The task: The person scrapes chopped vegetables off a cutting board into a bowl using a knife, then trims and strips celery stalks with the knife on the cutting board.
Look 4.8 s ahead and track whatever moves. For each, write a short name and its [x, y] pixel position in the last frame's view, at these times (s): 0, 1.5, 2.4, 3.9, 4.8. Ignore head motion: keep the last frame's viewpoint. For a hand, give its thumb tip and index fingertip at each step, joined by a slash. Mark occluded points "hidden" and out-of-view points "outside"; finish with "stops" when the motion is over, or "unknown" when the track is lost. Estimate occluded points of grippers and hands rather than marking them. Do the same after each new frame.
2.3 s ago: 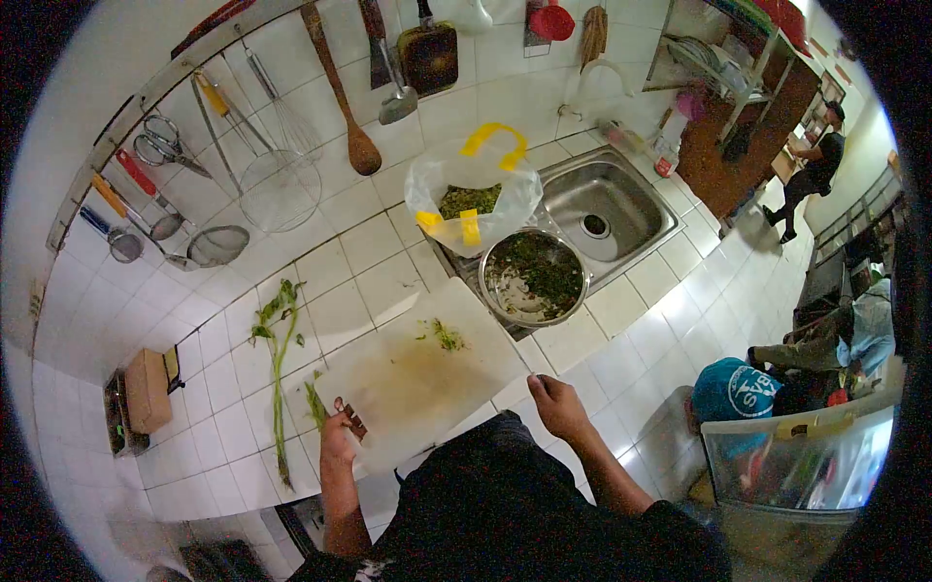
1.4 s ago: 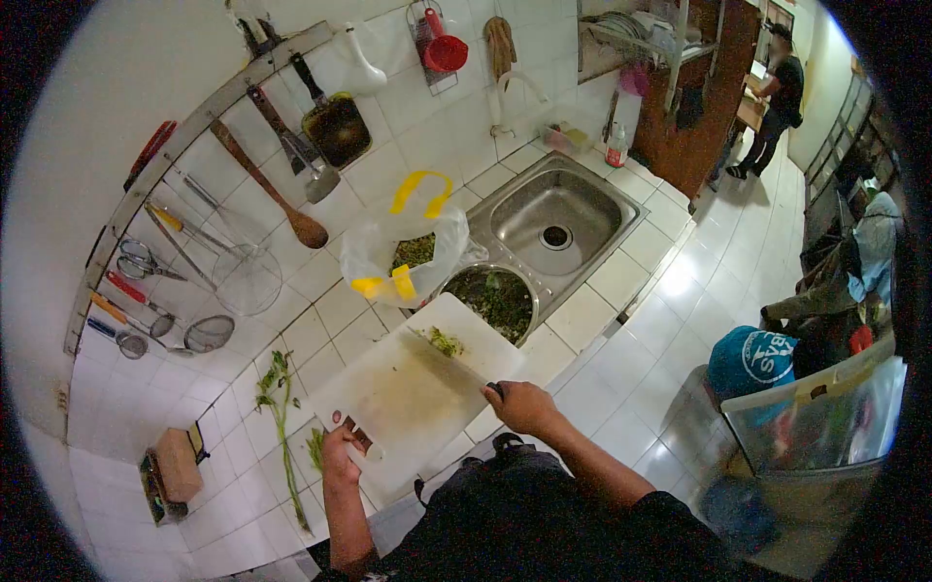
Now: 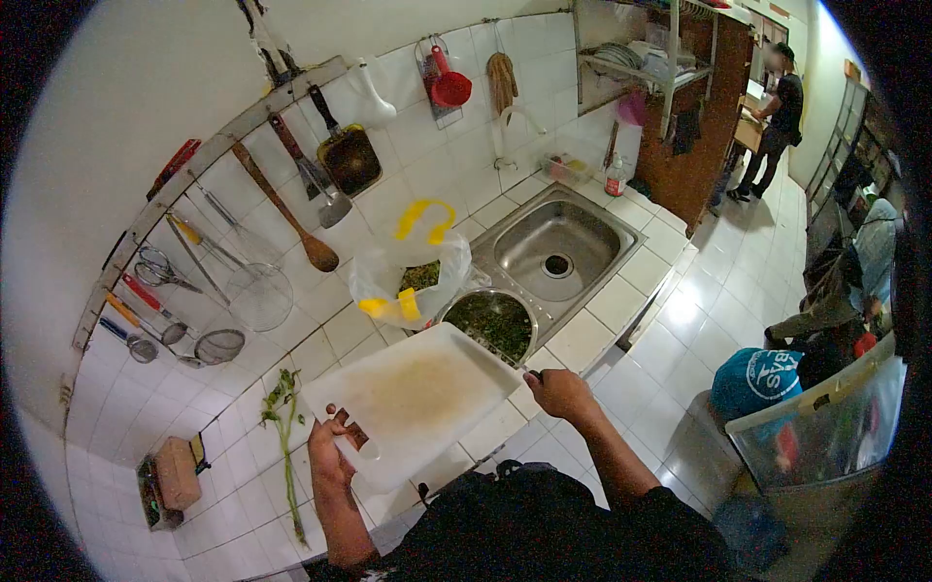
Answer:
white plastic cutting board: [414, 403] [407, 446] stops
kitchen knife with black handle: [507, 364] [502, 382] [467, 417] [407, 378] [412, 426]
small celery leaf sprig: [301, 419] [301, 419] [301, 419] [302, 421] [389, 424]
left hand: [339, 430]/[333, 410] [349, 464]/[347, 460] [372, 366]/[366, 370] [301, 419]/[291, 417] [384, 427]/[380, 427]
right hand: [524, 375]/[542, 391] [515, 391]/[528, 404] [482, 425]/[498, 429] [440, 389]/[453, 394] [427, 431]/[445, 434]

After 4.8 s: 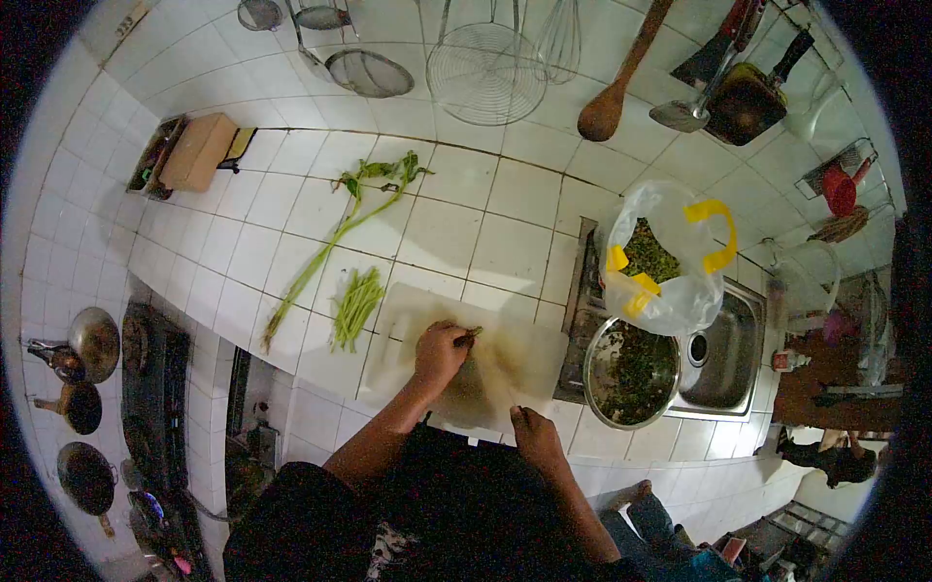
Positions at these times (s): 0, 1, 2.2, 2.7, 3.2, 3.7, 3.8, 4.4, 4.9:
kitchen knife with black handle: [499, 381] [515, 381] [499, 395] [489, 398] [512, 401] [504, 400] [500, 401] [505, 394] [503, 391]
left hand: [468, 340]/[464, 334] [481, 336]/[477, 331] [471, 357]/[471, 352] [461, 346]/[458, 341] [480, 352]/[477, 346] stops
right hand: [512, 412]/[516, 417] [518, 424]/[523, 418] [512, 429]/[517, 438] [515, 432]/[518, 436] [526, 442]/[529, 445] [519, 437]/[521, 441] [517, 437]/[519, 441] [517, 429]/[521, 435] [517, 423]/[521, 431]

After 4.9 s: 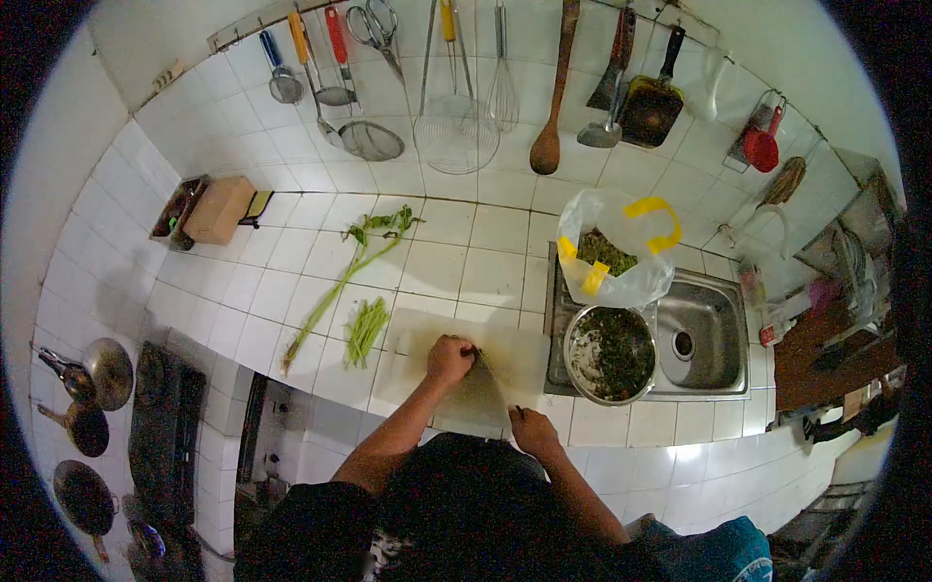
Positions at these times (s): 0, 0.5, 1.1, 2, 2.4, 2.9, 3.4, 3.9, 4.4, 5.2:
kitchen knife with black handle: [497, 383] [498, 389] [493, 383] [516, 393] [521, 397] [507, 392] [504, 379] [513, 379] [539, 370] [534, 369]
small celery leaf sprig: [476, 352] [477, 355] [480, 352] [483, 357] [484, 358] [486, 363] [509, 359] stops
left hand: [470, 354]/[469, 350] [469, 354]/[469, 348] [470, 355]/[468, 348] [481, 363]/[477, 358] [481, 375]/[477, 367] [475, 365]/[472, 357] [442, 372]/[439, 369] [451, 373]/[451, 365] [498, 363]/[502, 352] [469, 356]/[468, 346]
right hand: [512, 407]/[519, 422] [516, 415]/[519, 433] [502, 404]/[512, 417] [527, 417]/[532, 433] [530, 422]/[536, 436] [519, 421]/[522, 437] [515, 411]/[520, 428] [523, 414]/[525, 436] [551, 407]/[550, 424] [544, 399]/[550, 410]

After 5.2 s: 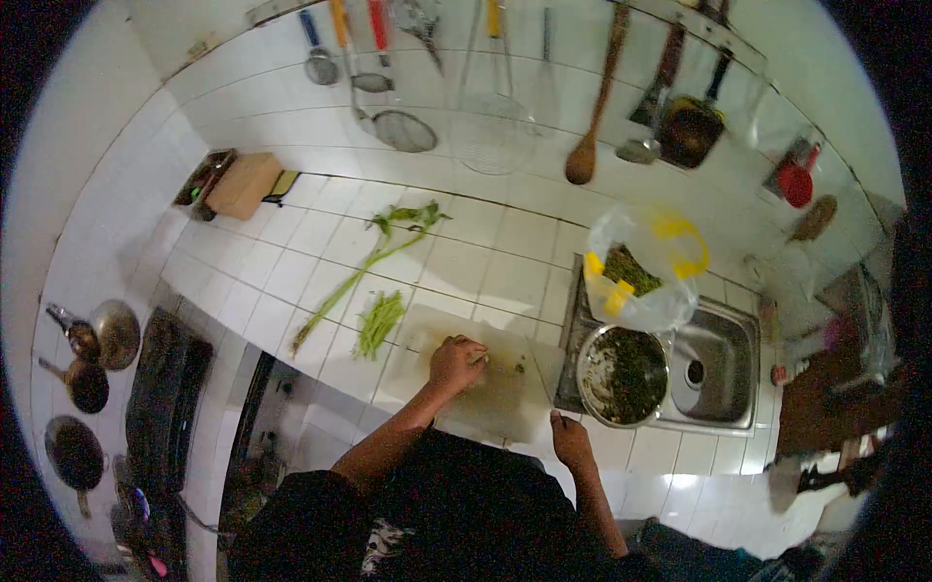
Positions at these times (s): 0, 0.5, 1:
kitchen knife with black handle: [545, 383] [510, 372] [493, 359]
left hand: [481, 361]/[481, 350] [367, 321]/[357, 315] [359, 313]/[356, 310]
right hand: [552, 414]/[555, 425] [527, 406]/[533, 420] [512, 394]/[517, 403]

